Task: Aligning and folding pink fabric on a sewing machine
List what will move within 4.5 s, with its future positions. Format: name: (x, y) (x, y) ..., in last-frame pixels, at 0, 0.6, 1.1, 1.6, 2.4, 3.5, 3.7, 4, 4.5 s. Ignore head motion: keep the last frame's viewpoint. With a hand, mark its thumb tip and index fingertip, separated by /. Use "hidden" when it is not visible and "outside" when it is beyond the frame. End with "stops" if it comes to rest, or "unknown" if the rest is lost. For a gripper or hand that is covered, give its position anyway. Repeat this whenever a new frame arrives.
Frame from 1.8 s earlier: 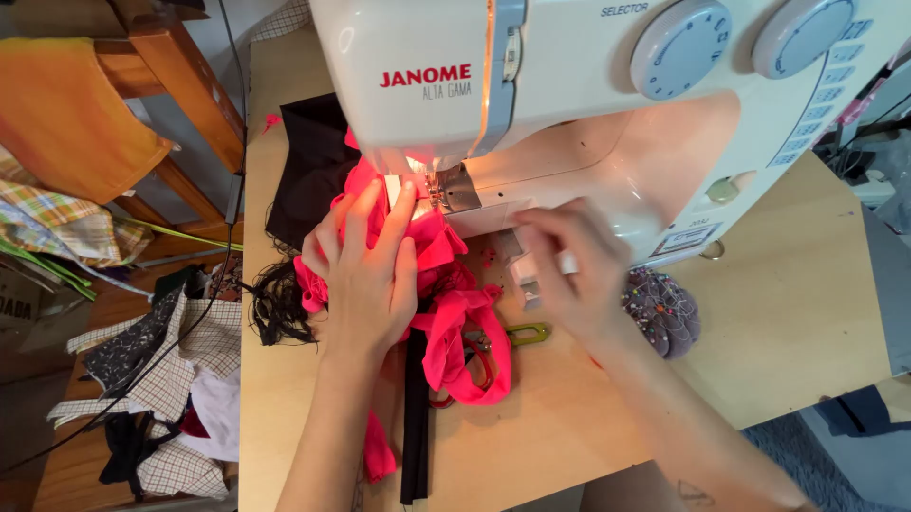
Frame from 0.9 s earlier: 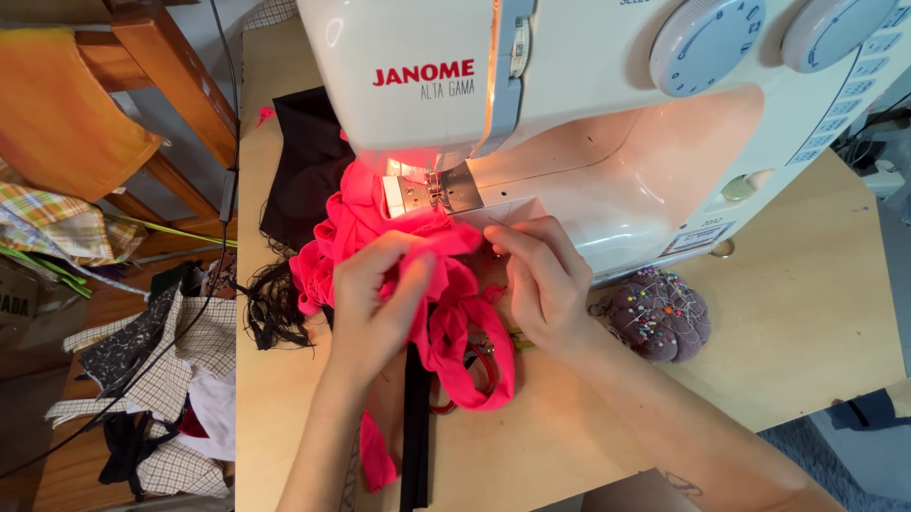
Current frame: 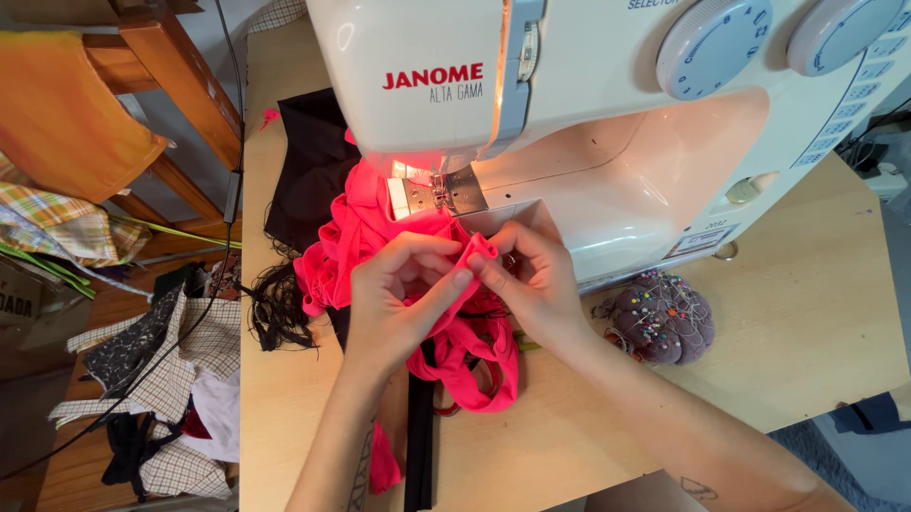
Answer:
left hand: (469, 270)/(460, 248) (455, 264)/(451, 267) (446, 251)/(447, 240) (462, 271)/(456, 263) (455, 262)/(452, 252) (464, 258)/(452, 275) (457, 248)/(444, 266) (442, 247)/(435, 267) (451, 255)/(444, 249)
right hand: (469, 258)/(481, 266) (465, 270)/(469, 277) (467, 263)/(474, 270) (470, 267)/(473, 274) (468, 266)/(461, 248) (492, 277)/(480, 284) (481, 274)/(470, 283) (484, 257)/(478, 269) (480, 260)/(476, 278)

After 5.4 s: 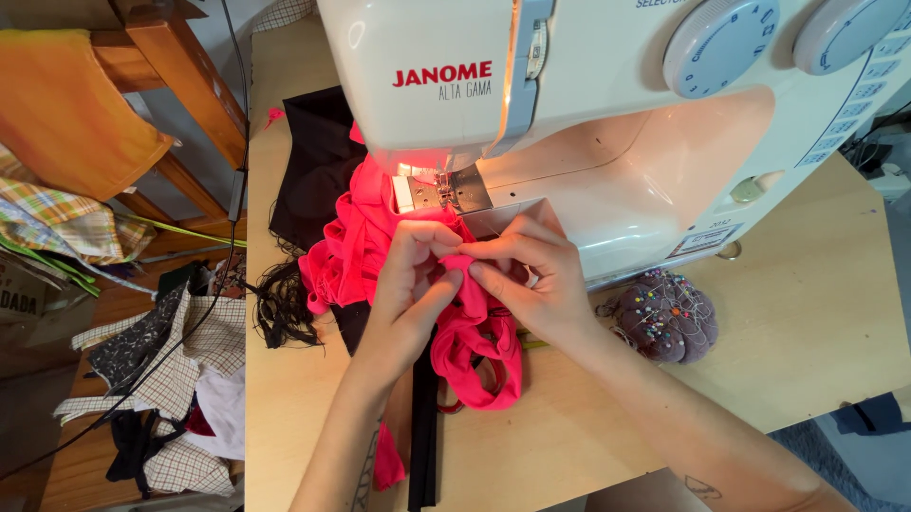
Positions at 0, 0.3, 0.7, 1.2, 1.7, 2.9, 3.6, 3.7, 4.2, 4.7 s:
pink fabric with long straps: (450, 277) (450, 281) (447, 281) (455, 275) (457, 277) (438, 260) (455, 282) stops
metal safety pin: hidden hidden hidden hidden hidden (468, 233) (490, 231) (493, 230) (508, 229) (513, 225)
left hand: (456, 275)/(458, 239) (453, 266)/(447, 246) (490, 304)/(487, 291) (468, 269)/(452, 239) (470, 258)/(477, 240) (487, 271)/(499, 297) (456, 250)/(468, 278) (455, 247)/(466, 275) (447, 242)/(461, 268) (448, 242)/(459, 276)
right hand: (467, 267)/(465, 246) (482, 274)/(476, 277) (492, 300)/(509, 299) (484, 266)/(484, 275) (485, 250)/(486, 270) (499, 264)/(514, 284) (473, 277)/(487, 291) (472, 274)/(493, 299) (465, 273)/(476, 293) (467, 287)/(480, 290)

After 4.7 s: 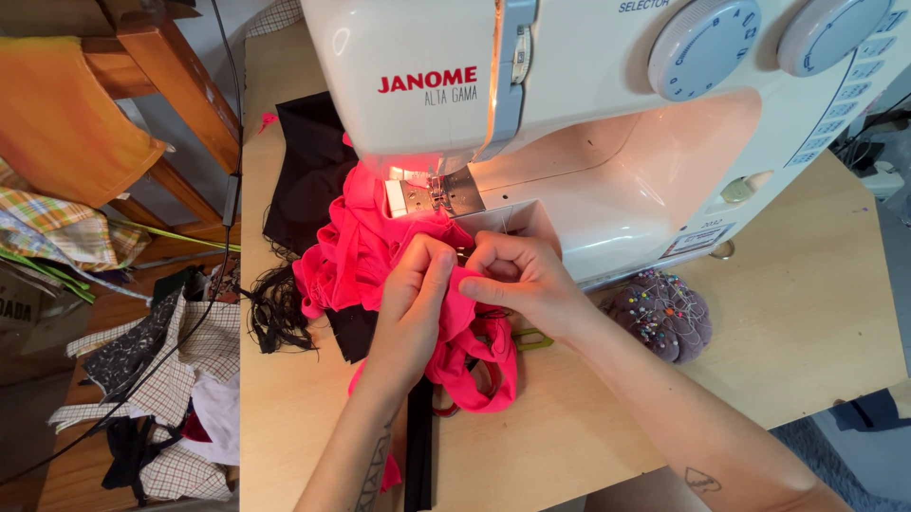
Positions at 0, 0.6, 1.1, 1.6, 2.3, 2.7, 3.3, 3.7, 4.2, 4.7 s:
pink fabric with long straps: (448, 287) (443, 285) (435, 286) (430, 283) (433, 285) (438, 285) (439, 283) (445, 283) (436, 263) (426, 279)
metal safety pin: (505, 228) (491, 228) (479, 229) (482, 226) (483, 230) (486, 226) (474, 235) (488, 227) (509, 222) (493, 221)
left hand: (439, 246)/(451, 280) (469, 284)/(458, 287) (456, 279)/(444, 297) (452, 274)/(437, 259) (455, 268)/(462, 258) (457, 268)/(435, 258) (460, 268)/(429, 262) (448, 259)/(436, 243) (423, 256)/(459, 238) (397, 237)/(392, 216)
right hand: (459, 291)/(472, 293) (469, 275)/(471, 241) (468, 273)/(472, 270) (461, 291)/(461, 255) (470, 277)/(476, 267) (471, 269)/(479, 265) (467, 286)/(484, 282) (475, 271)/(481, 274) (508, 250)/(506, 256) (488, 238)/(484, 241)

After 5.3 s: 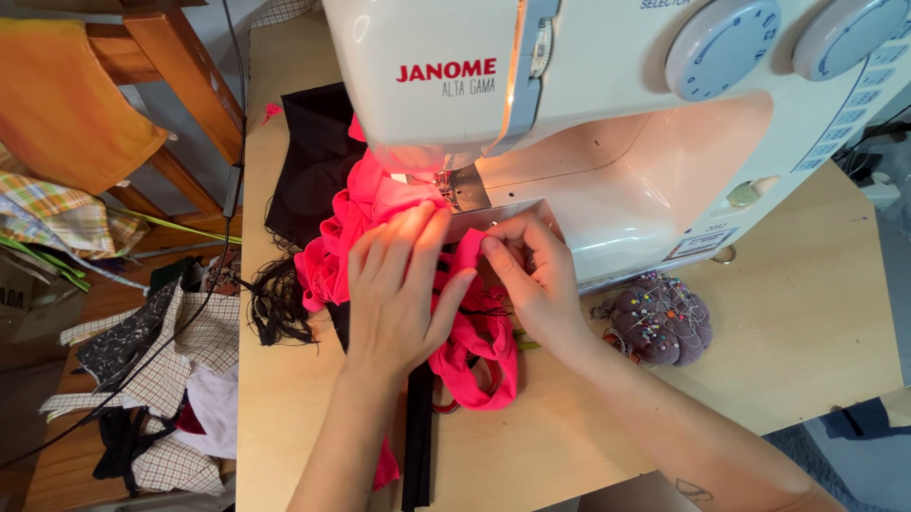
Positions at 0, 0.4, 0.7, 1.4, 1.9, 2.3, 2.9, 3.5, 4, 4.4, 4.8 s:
pink fabric with long straps: (438, 270) (436, 262) (441, 267) (423, 258) (437, 265) (430, 264) (418, 269) (418, 261) (415, 262) (416, 264) (431, 269)
left hand: (473, 271)/(449, 212) (460, 249)/(444, 254) (445, 243)/(431, 254) (430, 250)/(442, 252) (437, 233)/(427, 238) (434, 216)/(415, 234) (440, 212)/(410, 226) (429, 185)/(414, 196) (426, 186)/(412, 192) (422, 185)/(403, 192) (436, 237)/(444, 208)
right hand: (489, 237)/(483, 240) (487, 243)/(484, 244) (479, 241)/(474, 234) (502, 118)/(499, 152) (506, 123)/(501, 138) (504, 125)/(499, 125) (501, 125)/(498, 103) (500, 124)/(497, 104) (491, 129)/(488, 128) (495, 139)/(494, 146) (526, 191)/(501, 180)

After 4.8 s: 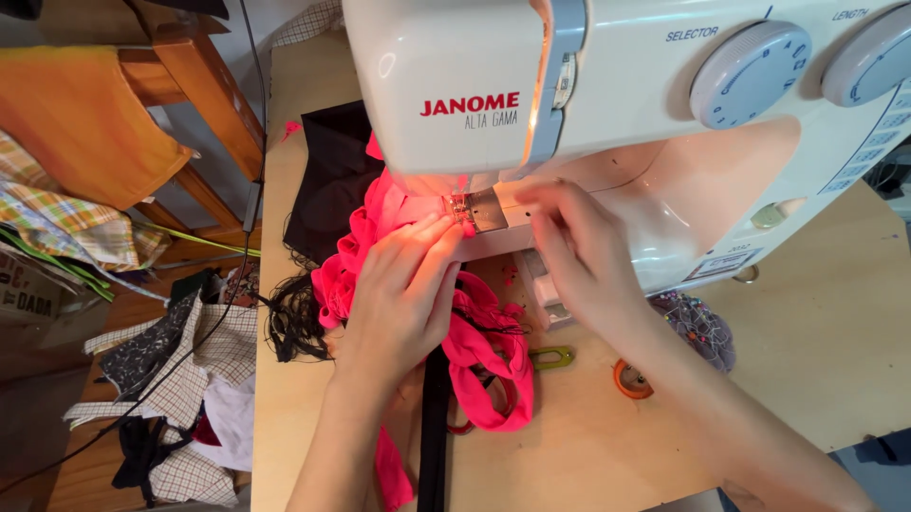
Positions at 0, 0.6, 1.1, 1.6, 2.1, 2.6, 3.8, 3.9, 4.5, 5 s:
pink fabric with long straps: (448, 292) (451, 291) (457, 290) (459, 291) (442, 286) (446, 293) (416, 288) (417, 289) (420, 290) (417, 269)
metal safety pin: hidden (662, 206) (637, 202) (638, 201) (538, 274) hidden hidden hidden (608, 226) (616, 234)
left hand: (453, 259)/(462, 231) (455, 261)/(464, 237) (458, 263)/(463, 236) (457, 260)/(464, 232) (516, 322)/(457, 291) (489, 298)/(462, 274) (346, 258)/(346, 229) (341, 259)/(335, 233) (322, 273)/(324, 237) (477, 334)/(461, 336)
right hand: (545, 214)/(519, 203) (641, 243)/(627, 212) (631, 245)/(584, 237) (627, 251)/(578, 236) (511, 300)/(479, 302) (501, 325)/(472, 321) (490, 334)/(503, 338) (506, 309)/(513, 310) (591, 245)/(582, 246) (589, 248)/(587, 256)

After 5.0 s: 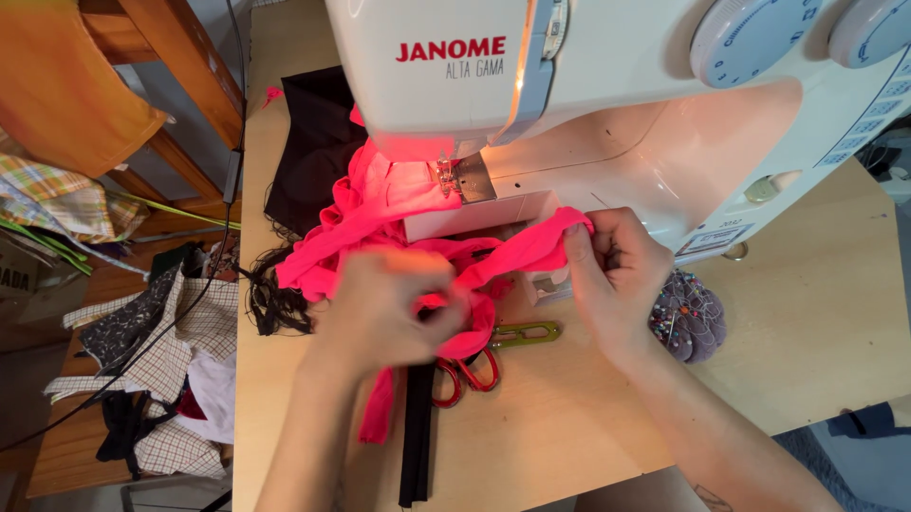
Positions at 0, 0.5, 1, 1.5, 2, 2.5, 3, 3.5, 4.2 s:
pink fabric with long straps: (399, 242) (412, 250) (404, 261) (425, 271) (407, 265) (414, 269) (429, 263) stops
metal safety pin: (605, 207) (612, 215) (618, 223) (612, 234) (606, 245) (599, 256) (602, 226) (583, 231) hidden
left hand: (460, 309)/(444, 311) (443, 309)/(444, 303) (310, 254)/(296, 222) (432, 289)/(412, 279) (375, 245)/(348, 283) (380, 268)/(403, 235) (432, 274)/(444, 202) (446, 274)/(445, 205) (437, 264)/(446, 207)
right hand: (577, 222)/(575, 230) (564, 236)/(572, 258) (585, 258)/(597, 280) (608, 267)/(615, 297) (638, 236)/(629, 284) (532, 271)/(542, 273) (587, 302)/(541, 268) (537, 298)/(523, 235) (835, 197)/(772, 221)

